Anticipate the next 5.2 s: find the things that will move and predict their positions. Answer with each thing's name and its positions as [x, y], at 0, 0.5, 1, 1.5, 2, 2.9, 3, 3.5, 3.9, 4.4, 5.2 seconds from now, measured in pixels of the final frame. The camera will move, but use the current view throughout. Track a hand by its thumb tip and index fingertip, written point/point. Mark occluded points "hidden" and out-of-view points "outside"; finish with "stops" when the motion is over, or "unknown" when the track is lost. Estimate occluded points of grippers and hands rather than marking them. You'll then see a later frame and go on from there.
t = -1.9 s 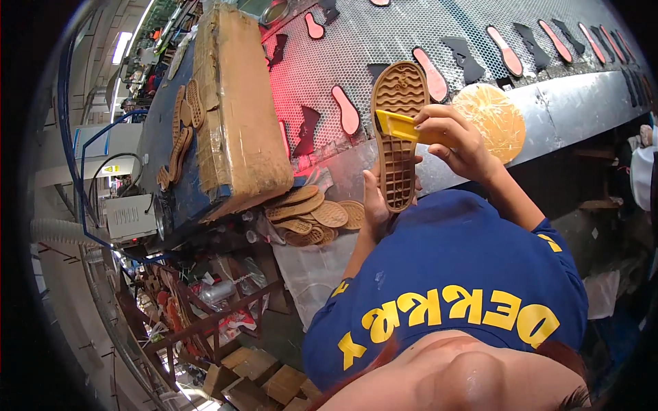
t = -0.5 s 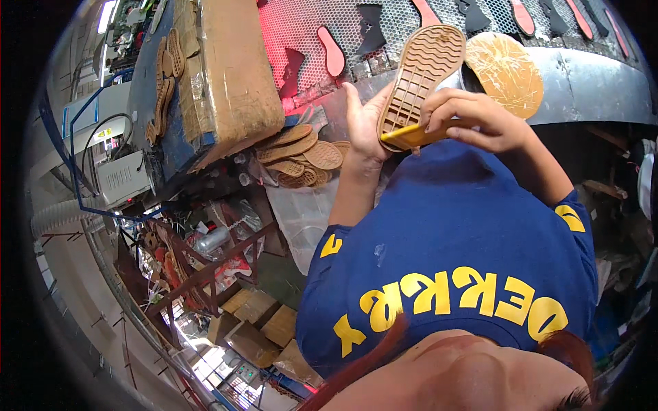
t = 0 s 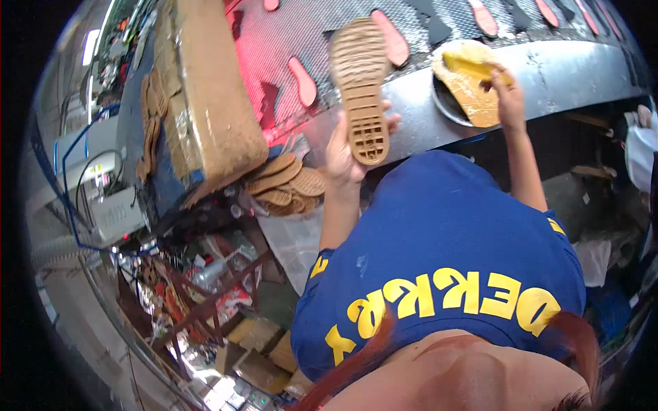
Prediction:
yellow glue brush: [468, 67] [452, 98] [447, 79] [418, 83] [397, 111] [345, 155] [345, 155] [370, 132] [341, 75] [328, 103] [336, 140]
brown rubber shoe sole: [362, 90] [312, 128] [330, 129] [345, 146] [345, 146] [361, 123] [363, 125] [357, 131] [330, 116] [339, 126] [342, 109]
left hand: [338, 112]/[369, 93] [350, 133]/[294, 99] [366, 155]/[340, 109] [381, 183]/[303, 144] [382, 175]/[309, 134] [325, 122]/[347, 100] [355, 136]/[348, 98] [384, 150]/[338, 92] [281, 95]/[326, 67] [293, 86]/[336, 63] [310, 85]/[343, 69]
right hand: [489, 73]/[480, 65] [454, 110]/[453, 104] [472, 84]/[458, 75] [445, 95]/[432, 83] [422, 134]/[415, 110] [371, 194]/[368, 162] [373, 195]/[368, 163] [409, 155]/[408, 132] [373, 85]/[363, 71] [354, 102]/[338, 100] [358, 134]/[348, 130]

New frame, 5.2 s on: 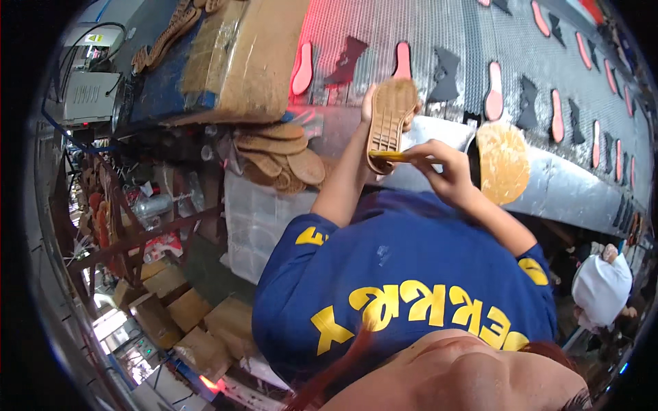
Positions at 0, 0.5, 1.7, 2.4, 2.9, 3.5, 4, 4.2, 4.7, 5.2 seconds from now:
yellow glue brush: [393, 156] [487, 135] [488, 169] [488, 172] [504, 163] [539, 131] [514, 143] [502, 156] [472, 190] [480, 206]
brown rubber shoe sole: [390, 123] outside stops
brown rubber shoe sole: [271, 130] [271, 130] [373, 132] [376, 148] [398, 119] [493, 160] [489, 157] [484, 151] [465, 131] [481, 152]
left hand: [372, 83]/[413, 89] [345, 25]/[365, 29] [362, 151]/[368, 129] [377, 141]/[364, 128] [398, 122]/[411, 122] [458, 139]/[495, 147] [448, 132]/[490, 140] [439, 119]/[491, 135] [426, 101]/[477, 117] [442, 106]/[495, 138]
right hand: [415, 163]/[410, 155] [499, 143]/[500, 134] [492, 176]/[494, 172] [488, 177]/[489, 174] [517, 170]/[513, 162] [546, 155]/[545, 147] [526, 167]/[530, 161] [511, 176]/[521, 171] [476, 213]/[491, 201] [500, 219]/[504, 209]

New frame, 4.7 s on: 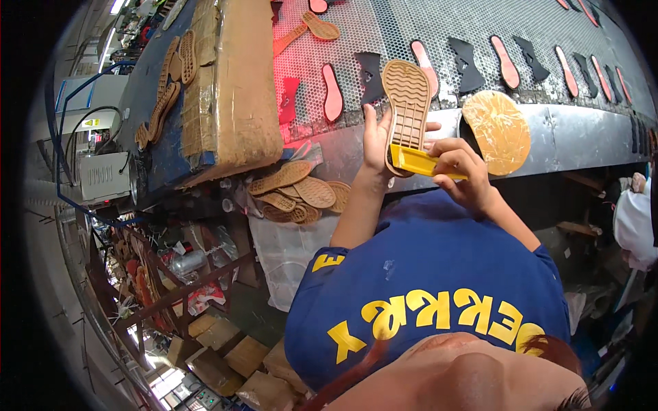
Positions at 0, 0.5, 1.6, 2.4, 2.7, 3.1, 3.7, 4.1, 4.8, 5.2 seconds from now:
yellow glue brush: [417, 161] [427, 172] [478, 149] [492, 127] [489, 123] [478, 118] [457, 139] [450, 165] [471, 170] [533, 121]
brown rubber shoe sole: [407, 115] [427, 127] [351, 135] [373, 143] [399, 151] [420, 154] [440, 143] [450, 139] [484, 143] [455, 122]
left hand: [364, 105]/[415, 98] [379, 102]/[436, 109] [386, 133]/[367, 107] [395, 160]/[384, 116] [413, 175]/[406, 120] [436, 177]/[417, 116] [424, 139]/[410, 100] [433, 130]/[424, 99] [473, 144]/[465, 106] [432, 120]/[444, 92]
right hand: [429, 180]/[440, 165] [451, 177]/[453, 167] [479, 154]/[478, 148] [509, 132]/[500, 125] [513, 149]/[505, 128] [488, 143]/[491, 124] [462, 186]/[469, 151] [458, 222]/[465, 180] [492, 223]/[490, 185] [551, 137]/[553, 132]

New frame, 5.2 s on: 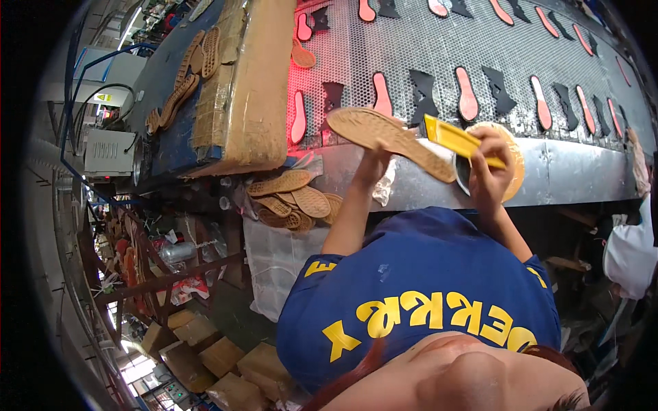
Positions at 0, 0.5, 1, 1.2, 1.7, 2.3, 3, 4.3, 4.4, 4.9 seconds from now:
yellow glue brush: [455, 140] [391, 151] [411, 114] [379, 166] [399, 113] [491, 165] [490, 175] [486, 178] [488, 175] [513, 139]
brown rubber shoe sole: [391, 142] [380, 154] [382, 164] [380, 152] [372, 138] [333, 33] stops
brown rubber shoe sole: [280, 183] [280, 183] [280, 183] [280, 183] [280, 183] [280, 183] [276, 185] [349, 170] [341, 164] [405, 155]
left hand: [373, 140]/[395, 118] [351, 115]/[406, 114] [363, 123]/[413, 125] [359, 113]/[398, 107] [356, 111]/[388, 103] [367, 106]/[340, 95] [312, 180]/[302, 174] [355, 161]/[310, 164] [349, 157]/[308, 165] [386, 152]/[404, 137]
right hand: [472, 152]/[476, 149] [418, 155]/[411, 148] [433, 129]/[426, 118] [405, 173]/[394, 165] [414, 115]/[413, 107] [504, 167]/[504, 162] [501, 172]/[498, 168] [494, 178]/[495, 172] [496, 176]/[495, 171] [532, 150]/[524, 141]

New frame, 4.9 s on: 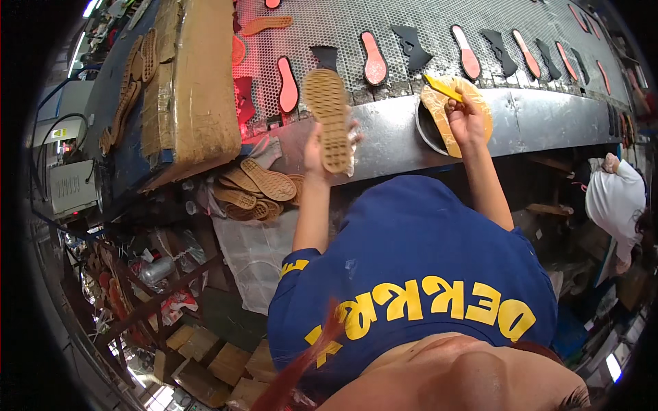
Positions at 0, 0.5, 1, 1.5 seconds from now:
yellow glue brush: [444, 88] [415, 81] [415, 84] [394, 112]
brown rubber shoe sole: [330, 119] [385, 126] [390, 130] [384, 128]
left hand: [318, 122]/[333, 105] [355, 128]/[385, 113] [356, 136]/[385, 115] [340, 123]/[382, 111]
right hand: [466, 95]/[456, 88] [428, 100]/[428, 85] [432, 102]/[431, 89] [416, 130]/[413, 114]

